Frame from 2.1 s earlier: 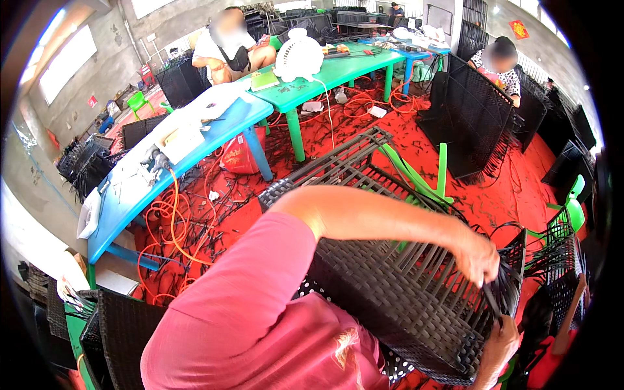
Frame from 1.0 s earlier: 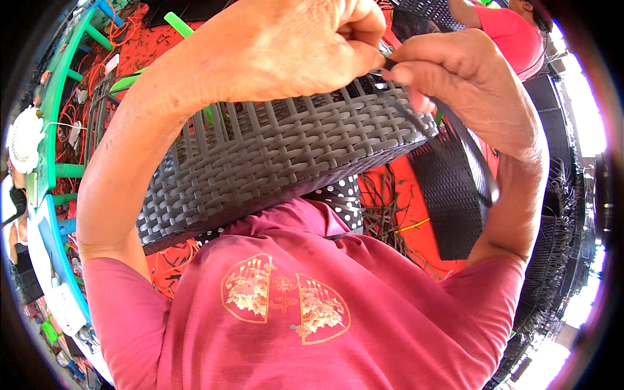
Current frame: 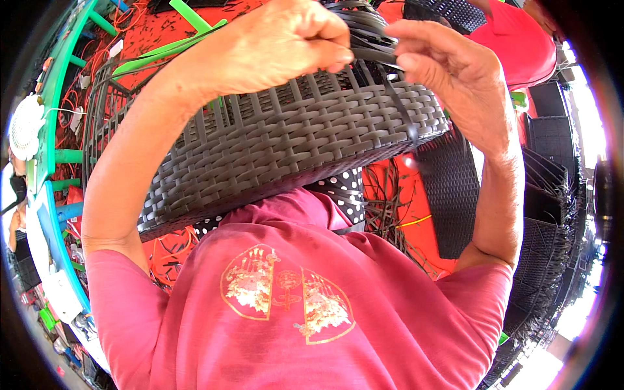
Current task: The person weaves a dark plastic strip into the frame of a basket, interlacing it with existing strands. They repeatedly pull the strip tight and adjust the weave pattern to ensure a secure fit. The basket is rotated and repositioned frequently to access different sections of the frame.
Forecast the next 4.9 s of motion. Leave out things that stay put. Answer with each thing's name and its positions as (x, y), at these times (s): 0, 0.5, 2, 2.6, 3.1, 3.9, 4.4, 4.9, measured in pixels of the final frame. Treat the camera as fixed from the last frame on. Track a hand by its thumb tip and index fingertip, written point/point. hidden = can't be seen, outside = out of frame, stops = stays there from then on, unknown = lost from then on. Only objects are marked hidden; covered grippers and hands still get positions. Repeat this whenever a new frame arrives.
dark woven basket frame: (273, 127) (284, 117) (288, 115) (283, 118) (280, 117) (268, 130) (257, 123) (253, 131)
dark plastic weaving strip: (380, 58) (388, 57) (404, 72) (409, 62) (382, 77) (341, 80) (306, 42) (282, 52)
left hand: (350, 56)/(331, 69) (376, 56)/(357, 75) (355, 59)/(347, 58) (351, 72)/(338, 69) (352, 66)/(341, 60) (317, 90)/(315, 80) (290, 55)/(286, 49) (280, 78)/(278, 72)
right hand: (407, 58)/(392, 37) (415, 67)/(406, 42) (434, 71)/(437, 66) (444, 60)/(442, 56) (400, 63)/(401, 62) (361, 77)/(355, 76) (326, 61)/(319, 61) (301, 59)/(291, 55)

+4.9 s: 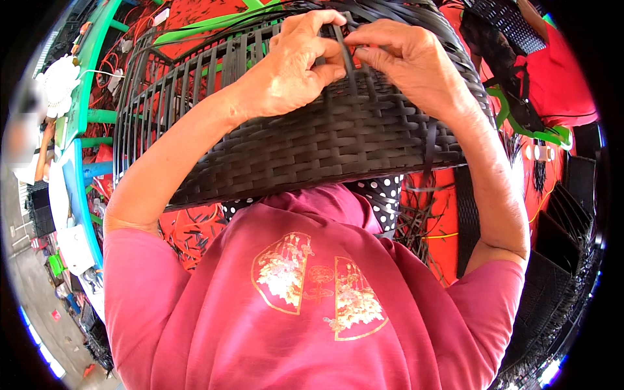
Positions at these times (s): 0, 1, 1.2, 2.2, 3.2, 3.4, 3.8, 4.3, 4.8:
dark woven basket frame: (302, 122) (268, 121) (267, 129) (247, 134) (226, 136) (221, 141) (229, 134) (218, 135) (195, 147)
dark plastic weaving strip: (343, 44) (283, 90) (273, 93) (255, 96) (203, 105) (181, 105) (187, 123) (168, 129) (131, 124)
left hand: (338, 71)/(336, 64) (244, 90)/(249, 78) (261, 101)/(263, 90) (231, 109)/(235, 100) (196, 114)/(198, 107) (175, 110)/(174, 109) (179, 126)/(182, 118) (153, 136)/(155, 128) (123, 129)/(124, 125)
right hand: (363, 56)/(352, 49) (294, 81)/(288, 81) (283, 83)/(274, 84) (265, 90)/(266, 88) (201, 106)/(204, 102) (180, 109)/(184, 106) (187, 119)/(191, 112) (170, 124)/(174, 123) (130, 132)/(141, 133)

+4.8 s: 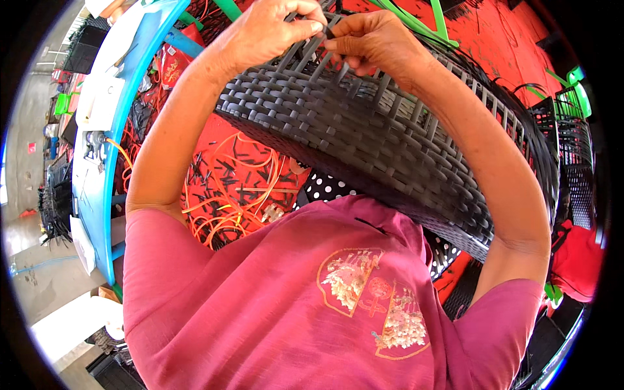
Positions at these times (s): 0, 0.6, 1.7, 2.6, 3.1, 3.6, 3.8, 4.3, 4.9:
dark woven basket frame: (380, 122) (373, 121) (346, 107) (337, 105) (330, 106) (330, 105) (328, 104) (317, 112) (344, 112)
dark plastic weaving strip: (327, 34) (307, 53) (257, 15) (256, 41) (258, 39) (253, 46) (258, 44) (257, 45) hidden
left hand: (309, 29)/(313, 26) (293, 53)/(302, 50) (249, 15)/(249, 13) (248, 41)/(250, 31) (249, 39)/(250, 34) (243, 39)/(248, 39) (249, 46)/(256, 41) (251, 41)/(256, 47) (190, 41)/(191, 35)
right hand: (324, 42)/(329, 54) (307, 49)/(318, 56) (261, 25)/(264, 28) (256, 45)/(263, 46) (263, 42)/(262, 42) (254, 49)/(261, 48) (263, 51)/(275, 48) (257, 50)/(267, 45) (460, 110)/(456, 80)

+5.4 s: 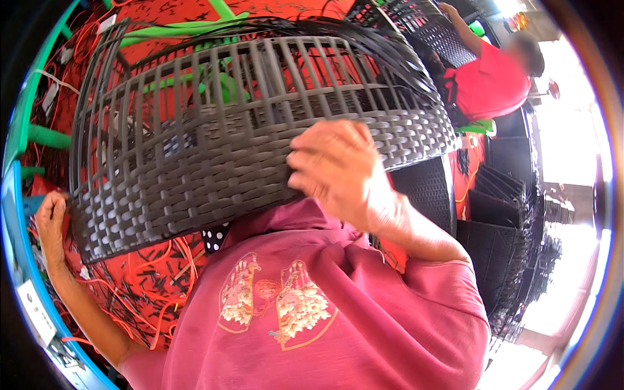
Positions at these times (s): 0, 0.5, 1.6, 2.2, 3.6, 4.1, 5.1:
dark woven basket frame: (249, 136) (267, 132) (316, 123) (350, 114) (345, 111) stops
dark plastic weaving strip: hidden hidden hidden hidden (368, 45) (457, 107) (430, 171)
left hand: (61, 198)/(61, 206) (57, 190)/(55, 200) (349, 186)/(329, 74) (355, 163)/(360, 128) (180, 2)/outside (500, 22)/(521, 30) (420, 164)/(410, 170)
right hand: (302, 173)/(303, 156) (410, 96)/(406, 87) (390, 147)/(403, 98) (418, 132)/(425, 117) (451, 94)/(443, 87) (550, 75)/(493, 32) (499, 159)/(498, 152)

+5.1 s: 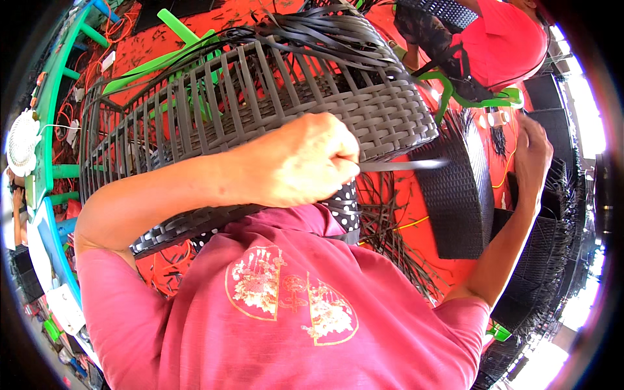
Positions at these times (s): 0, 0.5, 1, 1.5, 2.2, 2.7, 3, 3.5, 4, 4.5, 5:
dark woven basket frame: (253, 117) (253, 117) (253, 117) (253, 117) (269, 133) (266, 139) (265, 134) (255, 137) (251, 140) (245, 140) (245, 139)
dark plastic weaving strip: (400, 166) (374, 168) (362, 173) (369, 176) (378, 66) (368, 66) (339, 59) (326, 75) (328, 70) (303, 72) (283, 69)
left hand: (348, 168)/(336, 179) (330, 175)/(325, 173) (344, 181)/(335, 185) (366, 185)/(352, 190) (352, 80)/(343, 72) (348, 66)/(347, 61) (328, 63)/(323, 61) (314, 69)/(313, 63) (320, 87)/(315, 78) (292, 76)/(295, 77) (281, 89)/(280, 84)
right hand: (516, 134)/(514, 123) (413, 172)/(410, 167) (369, 182)/(366, 159) (389, 190)/(383, 172) (408, 86)/(407, 80) (387, 61)/(382, 52) (355, 68)/(346, 68) (334, 72)/(328, 69) (334, 74)/(323, 64) (311, 67)/(303, 65) (299, 69)/(290, 64)

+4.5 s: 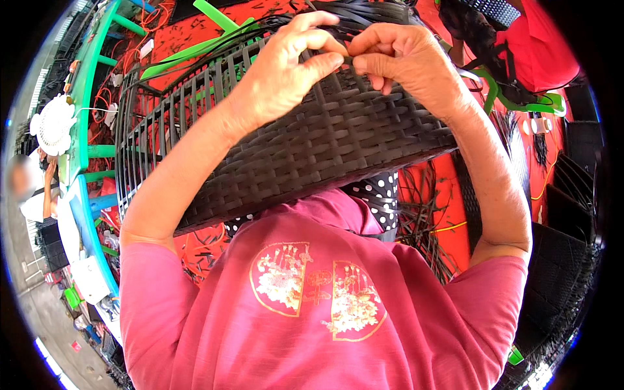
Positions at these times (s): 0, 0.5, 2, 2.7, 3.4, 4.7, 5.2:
dark woven basket frame: (288, 127) (287, 126) (265, 114) (259, 137) (267, 135) (259, 137) (260, 134)
dark plastic weaving strip: (348, 60) (328, 57) (279, 75) (289, 86) (274, 96) (242, 107) (240, 113)
left hand: (337, 64)/(340, 65) (326, 77)/(325, 72) (272, 82)/(273, 63) (261, 96)/(259, 89) (247, 111)/(248, 96) (237, 123)/(217, 115) (229, 119)/(219, 118)
right hand: (357, 55)/(349, 53) (344, 58)/(335, 51) (292, 80)/(285, 73) (299, 76)/(299, 74) (282, 83)/(281, 84) (248, 102)/(246, 101) (245, 107)/(238, 110)

